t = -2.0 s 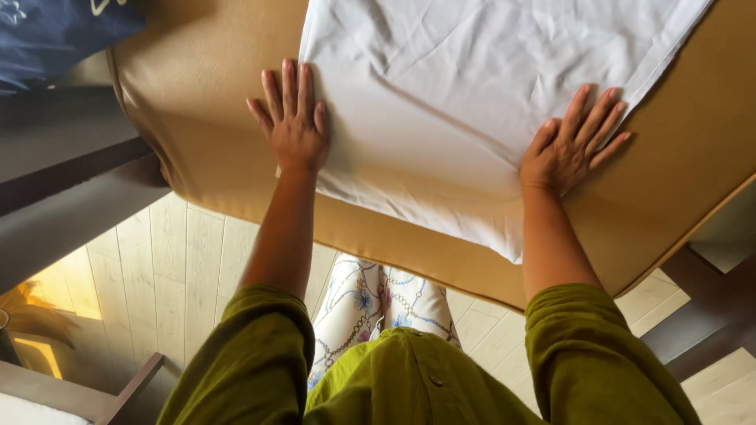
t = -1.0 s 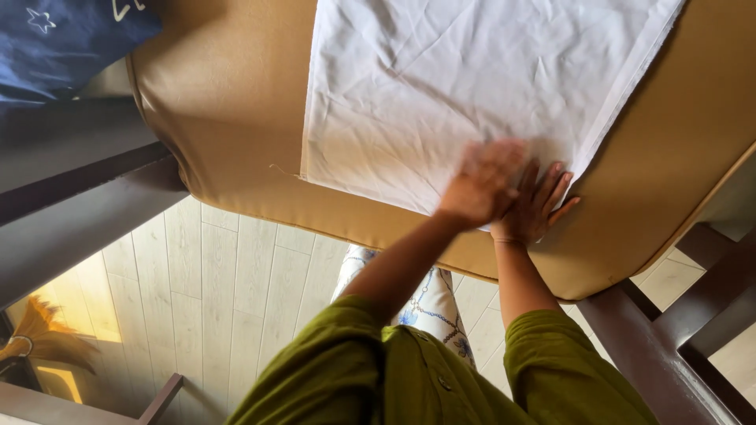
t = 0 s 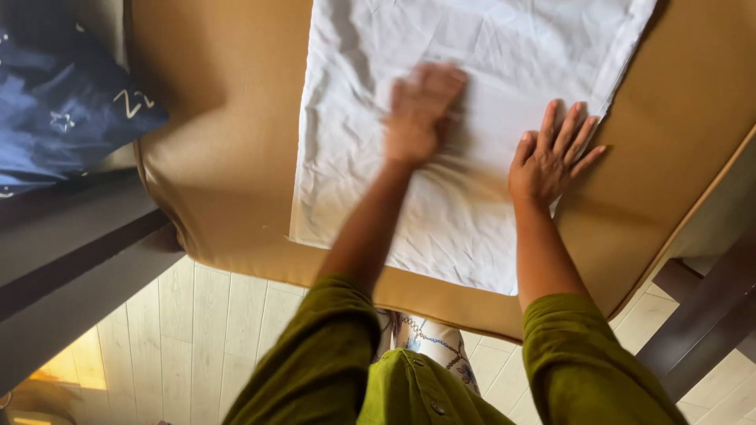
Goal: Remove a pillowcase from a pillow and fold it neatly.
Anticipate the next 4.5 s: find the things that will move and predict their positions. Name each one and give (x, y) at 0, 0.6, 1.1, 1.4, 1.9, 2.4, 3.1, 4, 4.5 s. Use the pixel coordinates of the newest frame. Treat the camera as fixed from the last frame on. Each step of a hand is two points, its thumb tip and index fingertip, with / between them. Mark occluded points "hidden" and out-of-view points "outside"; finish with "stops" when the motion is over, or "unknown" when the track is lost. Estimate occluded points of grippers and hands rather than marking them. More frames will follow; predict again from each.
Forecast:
white pillowcase: (461, 100) (476, 72) outside (475, 27) (427, 130) (439, 124) (439, 94) stops
left hand: (448, 111)/(451, 75) (349, 15)/(334, 20) outside (260, 94)/(255, 97) (301, 111)/(284, 90) (286, 22)/(290, 37) (450, 24)/outside (345, 12)/outside (492, 54)/(481, 17)
right hand: (526, 134)/(555, 103) (610, 79)/(606, 78) outside (609, 166)/(612, 154) (539, 166)/(569, 150) (613, 103)/(615, 109) (540, 35)/(557, 1) (408, 53)/(411, 12) (552, 58)/(574, 17)

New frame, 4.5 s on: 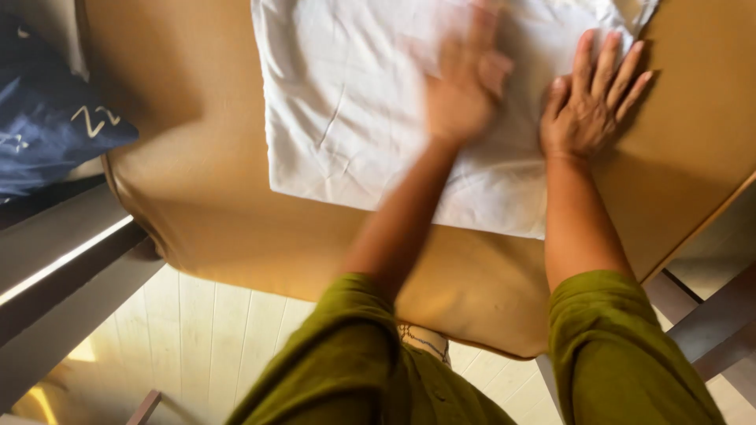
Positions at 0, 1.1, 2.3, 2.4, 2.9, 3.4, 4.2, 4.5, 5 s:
white pillowcase: (431, 100) (431, 100) (431, 100) (431, 100) (431, 100) (431, 100) outside (485, 60) (421, 130)
left hand: (498, 69)/(489, 25) (316, 88)/(289, 47) (478, 155)/(479, 118) (419, 124)/(414, 87) (479, 144)/(486, 105) (350, 9)/outside unknown
right hand: (561, 74)/(590, 30) (502, 174)/(522, 143) (514, 175)/(532, 143) (513, 176)/(534, 144) (514, 177)/(534, 146) (544, 143)/(566, 126) outside (603, 173)/(611, 192) (521, 205)/(517, 198)

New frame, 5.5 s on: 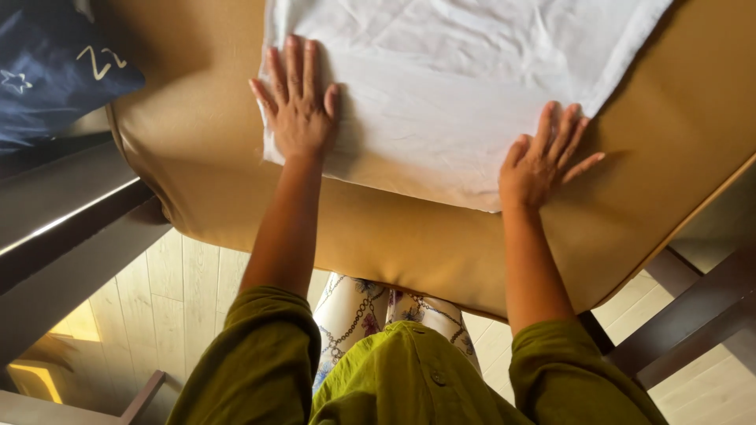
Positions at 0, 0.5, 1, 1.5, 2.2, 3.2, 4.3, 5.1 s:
left hand: (341, 83)/(314, 43) (337, 84)/(305, 45) (334, 84)/(301, 42) (328, 82)/(306, 37) outside (557, 86)/(573, 34) outside unknown
right hand: (512, 134)/(543, 104) (477, 158)/(509, 132) (501, 196)/(522, 189) (539, 86)/(574, 48) (539, 88)/(572, 52) (541, 90)/(575, 59) outside (532, 104)/(565, 69)

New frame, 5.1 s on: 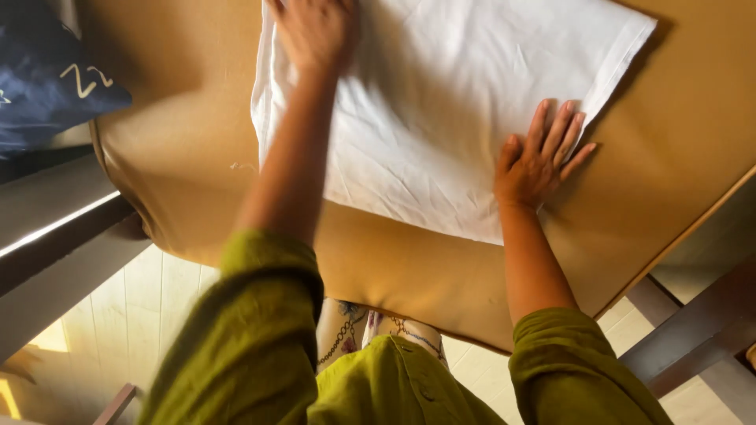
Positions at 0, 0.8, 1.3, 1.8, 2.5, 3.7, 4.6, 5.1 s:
white pillowcase: (431, 106) (431, 106) (427, 105) outside (414, 163) stops
right hand: (513, 136)/(544, 105) (516, 141)/(547, 108) (550, 141)/(563, 141) outside (539, 198)/(537, 191) (508, 154)/(535, 134) (370, 147)/(380, 113) (518, 167)/(548, 140)

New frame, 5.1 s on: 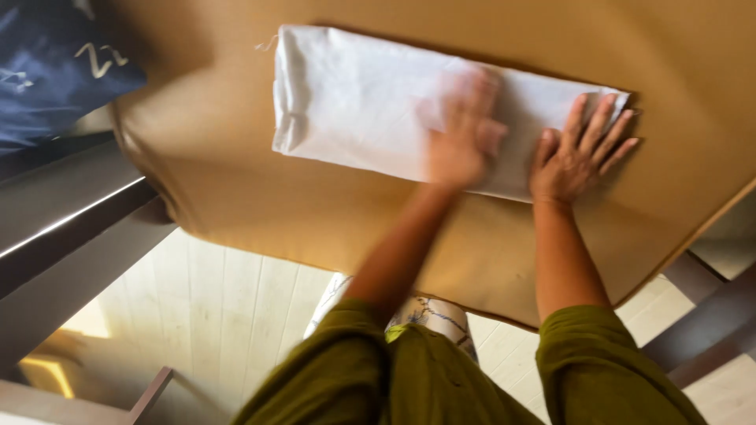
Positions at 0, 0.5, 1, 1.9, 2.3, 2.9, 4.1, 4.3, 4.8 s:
white pillowcase: (437, 116) (437, 116) (437, 116) (437, 116) (439, 129) (458, 57) (434, 121) stops
left hand: (478, 121)/(472, 80) (329, 106)/(308, 68) (551, 169)/(564, 124) (513, 156)/(527, 114) (341, 78)/(341, 32) (288, 104)/(311, 84) (306, 75)/(284, 34) (306, 75)/(282, 33) (407, 103)/(402, 69)
right hand: (548, 126)/(582, 94) (548, 129)/(583, 93) (550, 128)/(585, 97) (547, 133)/(584, 99) (557, 131)/(585, 104) (625, 155)/(607, 147) (379, 111)/(381, 70) (375, 111)/(384, 70) (527, 124)/(576, 88)

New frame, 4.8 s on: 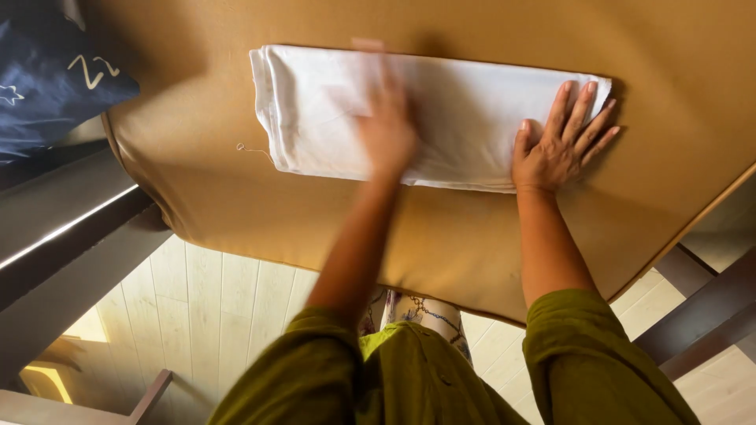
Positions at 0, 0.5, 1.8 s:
white pillowcase: (425, 120) (425, 120) (488, 141)
left hand: (401, 103)/(395, 68) (347, 107)/(324, 67) (555, 162)/(550, 122)
right hand: (522, 121)/(570, 84) (519, 124)/(566, 85) (448, 230)/(454, 214)

